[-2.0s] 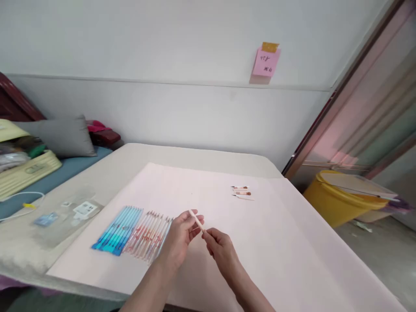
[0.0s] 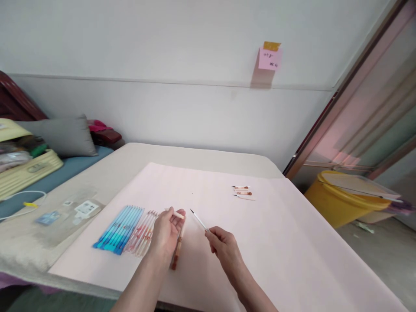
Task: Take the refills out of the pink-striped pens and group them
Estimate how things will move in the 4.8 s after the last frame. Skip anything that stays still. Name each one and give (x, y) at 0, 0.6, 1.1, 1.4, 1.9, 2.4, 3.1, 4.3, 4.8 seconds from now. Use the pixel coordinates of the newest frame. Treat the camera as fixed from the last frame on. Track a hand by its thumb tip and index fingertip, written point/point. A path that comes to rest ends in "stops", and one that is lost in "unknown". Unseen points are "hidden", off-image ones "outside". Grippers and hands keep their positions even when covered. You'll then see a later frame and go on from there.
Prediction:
pink pen with brown end: (177, 215) (199, 232) (197, 231) (207, 245) (210, 244) (206, 237) (200, 230) (248, 202) (250, 202)
white pen refill: (200, 221) (198, 222) (196, 224) (207, 238) (208, 237) (203, 232) (195, 228) (244, 204) (246, 206)
left hand: (175, 209)/(173, 210) (201, 223)/(199, 226) (199, 221)/(195, 223) (211, 234)/(210, 234) (213, 236)/(212, 237) (209, 229)/(208, 229) (201, 225)/(199, 225) (201, 220)/(199, 219) (199, 217)/(197, 216)
right hand: (208, 232)/(209, 243) (204, 233)/(208, 246) (210, 227)/(209, 237) (214, 226)/(212, 234) (208, 230)/(206, 240) (208, 228)/(202, 229) (205, 232)/(202, 227) (250, 203)/(250, 200) (260, 203)/(261, 202)

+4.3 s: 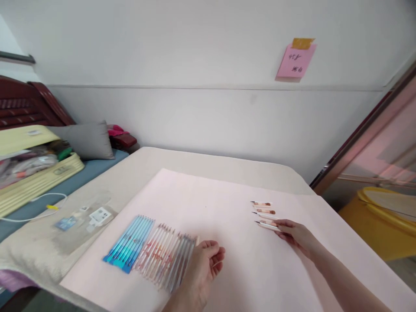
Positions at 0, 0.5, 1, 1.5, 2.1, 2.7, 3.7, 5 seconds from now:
pink pen with brown end: (190, 299) (190, 299) (190, 299) (190, 299) outside (243, 305) (232, 297) (228, 285)
left hand: (218, 247)/(216, 244) (216, 242)/(213, 240) (181, 223)/(177, 220) (202, 259)/(201, 259) (211, 269)/(210, 258) (232, 282)/(233, 274) (219, 250)/(218, 247) (215, 244)/(214, 241)
right hand: (276, 226)/(275, 221) (289, 229)/(290, 227) (228, 257)/(223, 256) (225, 269)/(221, 270) (230, 268)/(225, 266) (234, 271)/(228, 259) (219, 263)/(216, 280) (221, 266)/(219, 280)

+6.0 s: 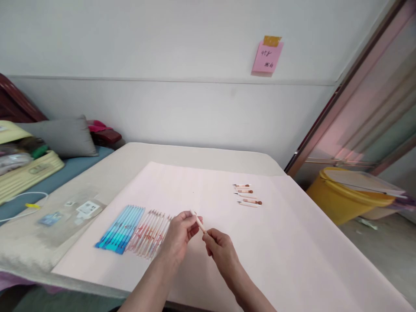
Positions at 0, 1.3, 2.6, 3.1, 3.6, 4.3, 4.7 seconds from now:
left hand: (198, 215)/(197, 215) (198, 213)/(201, 212) (192, 211)/(188, 219) (192, 211)/(189, 217) (193, 213)/(190, 217) stops

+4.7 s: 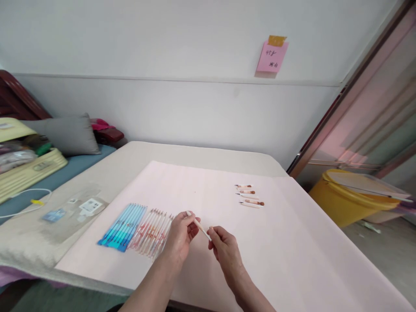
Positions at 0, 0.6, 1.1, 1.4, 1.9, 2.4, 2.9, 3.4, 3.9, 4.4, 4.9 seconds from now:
pink pen with brown end: (203, 230) (202, 232) (201, 232) (200, 234) (193, 236) (195, 235) (197, 230) (203, 229) (183, 217) (180, 216) (194, 221)
white pen refill: hidden hidden hidden hidden (197, 256) (203, 259) (209, 244) (214, 240) (203, 227) (206, 225) (204, 230)
left hand: (196, 214)/(194, 214) (200, 217)/(196, 218) (200, 217)/(197, 219) (200, 218)/(197, 219) (198, 216)/(196, 217) (196, 215)/(192, 216) (194, 216)/(190, 216) (201, 218)/(200, 222) (182, 210)/(181, 211) (176, 210)/(175, 211) (200, 221)/(196, 223)
right hand: (210, 227)/(208, 239) (206, 231)/(206, 244) (204, 232)/(206, 247) (203, 233)/(205, 248) (197, 241)/(200, 256) (198, 236)/(201, 250) (207, 228)/(207, 239) (213, 224)/(212, 235) (214, 224)/(217, 237) (217, 222)/(219, 235) (208, 228)/(210, 241)

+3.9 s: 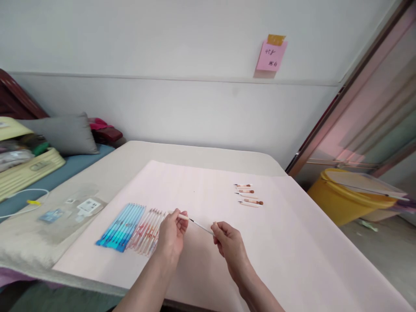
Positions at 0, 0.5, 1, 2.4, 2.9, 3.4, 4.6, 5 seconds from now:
pink pen with brown end: (182, 217) (179, 216) (193, 221) (177, 220) (172, 219) (168, 219) (193, 229) (194, 227)
white pen refill: (202, 227) (206, 225) (203, 229) (249, 209) (249, 212) (257, 217) stops
left hand: (181, 210)/(180, 211) (175, 210)/(174, 211) (200, 221)/(195, 223) (183, 209)/(181, 212) (175, 205)/(172, 207) (170, 205)/(167, 207) (192, 215)/(194, 218) (191, 215)/(194, 217)
right hand: (213, 223)/(216, 237) (216, 222)/(218, 235) (207, 227)/(209, 240) (249, 209)/(249, 211) (246, 214)/(244, 210) (188, 211)/(187, 213) (202, 231)/(202, 236) (207, 236)/(203, 232)

